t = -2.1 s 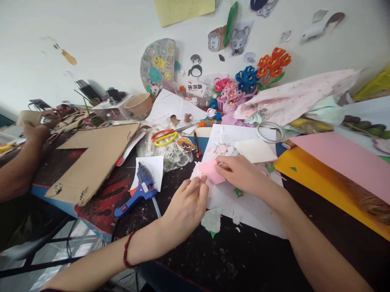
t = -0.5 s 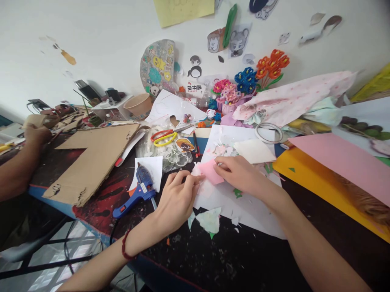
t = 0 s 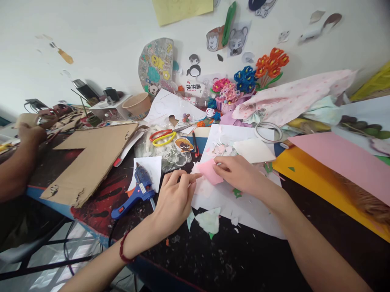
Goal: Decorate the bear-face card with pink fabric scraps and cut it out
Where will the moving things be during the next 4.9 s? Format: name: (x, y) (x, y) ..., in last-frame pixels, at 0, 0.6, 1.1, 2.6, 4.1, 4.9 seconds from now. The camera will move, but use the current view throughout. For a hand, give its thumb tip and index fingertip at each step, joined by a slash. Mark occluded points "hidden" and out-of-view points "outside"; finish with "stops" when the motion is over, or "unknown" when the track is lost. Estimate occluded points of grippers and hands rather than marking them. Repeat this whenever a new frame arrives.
pink paper square: (210, 171) (210, 171) (210, 171) (211, 171) (211, 171) (202, 181)
left hand: (193, 185)/(201, 179) (197, 186)/(203, 186) (193, 180)/(194, 182) (199, 185)/(201, 187) (186, 167)/(187, 169) (194, 192)/(201, 186)
right hand: (217, 167)/(229, 171) (217, 166)/(228, 170) (216, 166)/(228, 171) (217, 167)/(229, 170) (214, 166)/(223, 174) (214, 162)/(211, 174)

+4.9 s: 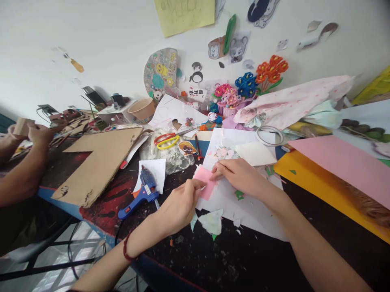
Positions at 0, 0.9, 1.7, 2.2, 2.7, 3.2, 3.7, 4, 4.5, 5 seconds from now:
pink paper square: (205, 183) (204, 183) (203, 185) (211, 172) outside outside outside hidden hidden hidden
white card with bear-face drawing: (200, 190) (200, 190) (202, 191) (208, 183) hidden hidden hidden hidden outside outside
left hand: (197, 193)/(204, 188) (204, 148)/(204, 151) (209, 180)/(206, 169) (216, 154)/(213, 150) (308, 13)/(265, 60) outside/(261, 39) outside/(268, 8) outside outside/(267, 14) (262, 6)/(250, 45)
right hand: (216, 165)/(214, 177) (236, 140)/(229, 148) (252, 135)/(243, 142) (231, 143)/(225, 137) (326, 1)/(295, 34) outside/(284, 46) (274, 26)/outside outside outside (296, 22)/(299, 30)

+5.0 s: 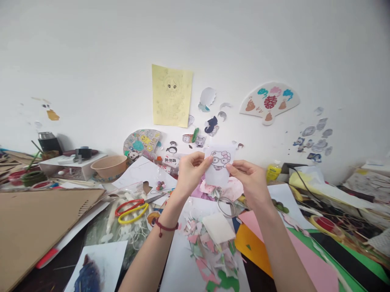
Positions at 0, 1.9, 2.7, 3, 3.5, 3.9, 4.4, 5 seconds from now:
white card with bear-face drawing: (219, 165) (216, 205) (253, 162) (276, 158) (272, 161) (271, 162) (275, 162) (268, 166)
scissors with red and yellow handles: (142, 207) hidden (189, 148) (223, 166) (218, 168) (220, 169) (223, 170) (223, 171)
right hand: (227, 165)/(229, 164) (216, 198)/(214, 191) (261, 157)/(258, 152) (283, 154)/(280, 148) (269, 156)/(273, 145) (264, 159)/(264, 155) (268, 157)/(269, 152) (258, 160)/(262, 154)

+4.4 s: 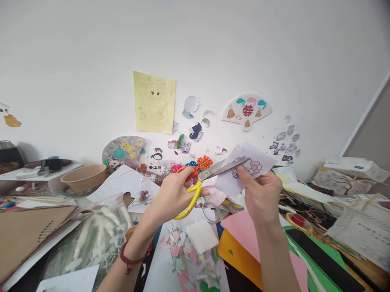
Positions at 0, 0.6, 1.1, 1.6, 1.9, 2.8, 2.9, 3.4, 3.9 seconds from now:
white card with bear-face drawing: (244, 170) (239, 175) (237, 179) (239, 179) (239, 180) (239, 179) (237, 179) (233, 180) (238, 182)
left hand: (203, 189)/(192, 186) (200, 190)/(197, 179) (208, 191)/(194, 186) (211, 190)/(192, 189) (211, 191)/(192, 189) (209, 191)/(190, 188) (208, 191)/(188, 186) (209, 189)/(200, 174) (205, 189)/(199, 179)
right hand: (238, 167)/(240, 161) (230, 170)/(233, 164) (227, 171)/(230, 165) (226, 172)/(231, 169) (227, 173)/(231, 169) (228, 172)/(231, 165) (227, 171)/(230, 162) (223, 172)/(227, 163) (225, 174)/(231, 169)

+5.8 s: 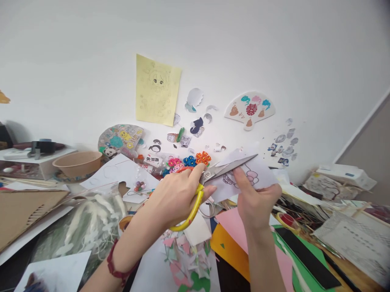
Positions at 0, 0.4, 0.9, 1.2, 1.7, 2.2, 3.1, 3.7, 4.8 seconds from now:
white card with bear-face drawing: (243, 178) (240, 176) (240, 175) (240, 176) (244, 181) (248, 185) (249, 186) (242, 180) (246, 183)
scissors with red and yellow handles: (205, 179) (205, 179) (205, 179) (205, 180) (204, 183) (204, 186) (205, 186) (206, 184) (209, 188)
left hand: (212, 186)/(203, 171) (216, 193)/(202, 169) (217, 191)/(201, 169) (215, 193)/(200, 168) (217, 196)/(202, 171) (209, 189)/(201, 180) (211, 190)/(202, 181) (216, 193)/(200, 181) (213, 190)/(205, 178)
right hand: (234, 168)/(238, 166) (233, 167)/(233, 170) (231, 167)/(235, 163) (232, 169)/(234, 166) (236, 172)/(240, 169) (236, 174)/(238, 170) (236, 175)/(239, 170) (235, 170)/(249, 155) (238, 171)/(256, 156)

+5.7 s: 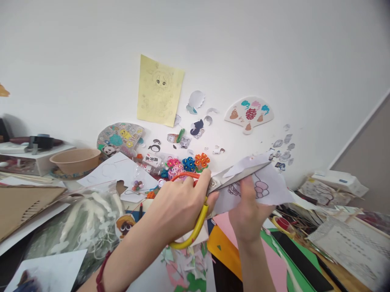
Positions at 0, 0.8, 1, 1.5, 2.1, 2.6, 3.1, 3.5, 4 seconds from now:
white card with bear-face drawing: (250, 187) (257, 188) (258, 188) (256, 188) (258, 188) (259, 189) (260, 190) (247, 182) (231, 181)
scissors with red and yellow handles: (210, 188) (211, 190) (211, 191) (210, 191) (210, 192) (212, 193) (211, 194) (208, 189) (201, 184)
left hand: (215, 193)/(205, 178) (224, 201)/(211, 173) (224, 206)/(213, 172) (223, 199)/(213, 176) (220, 197)/(213, 181) (220, 195)/(212, 185) (222, 197)/(212, 184) (219, 196)/(211, 183) (216, 189)/(207, 175)
right hand: (243, 172)/(255, 158) (243, 177)/(269, 155) (243, 176)/(267, 154) (242, 176)/(264, 151) (243, 176)/(260, 153) (243, 178)/(257, 158) (243, 177)/(266, 153) (238, 174)/(250, 153) (223, 172)/(227, 158)

